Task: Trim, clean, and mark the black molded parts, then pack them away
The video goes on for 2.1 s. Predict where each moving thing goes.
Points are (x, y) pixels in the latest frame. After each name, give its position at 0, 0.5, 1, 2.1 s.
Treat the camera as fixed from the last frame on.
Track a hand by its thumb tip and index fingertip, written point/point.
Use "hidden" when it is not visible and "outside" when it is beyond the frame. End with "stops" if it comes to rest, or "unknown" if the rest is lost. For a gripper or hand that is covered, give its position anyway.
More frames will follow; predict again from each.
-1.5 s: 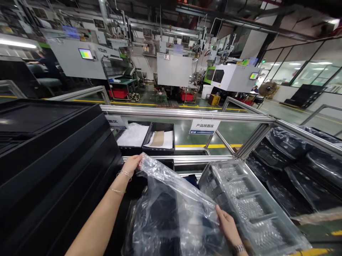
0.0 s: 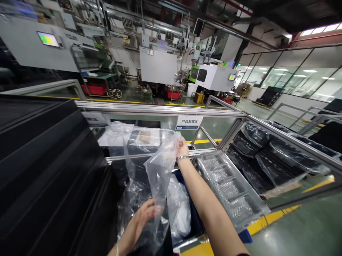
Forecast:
large clear plastic bag: (147, 185) (146, 177) (150, 169) (123, 203)
left hand: (142, 205)/(156, 199) (166, 201)/(145, 187) (131, 214)/(134, 218) (104, 253)/(108, 249)
right hand: (184, 137)/(179, 137) (177, 133)/(175, 132) unknown

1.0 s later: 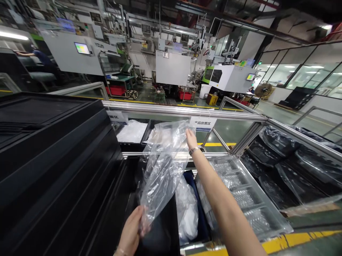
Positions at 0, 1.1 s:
large clear plastic bag: (163, 167) (138, 195)
left hand: (145, 206)/(147, 211) (121, 237)/(124, 234)

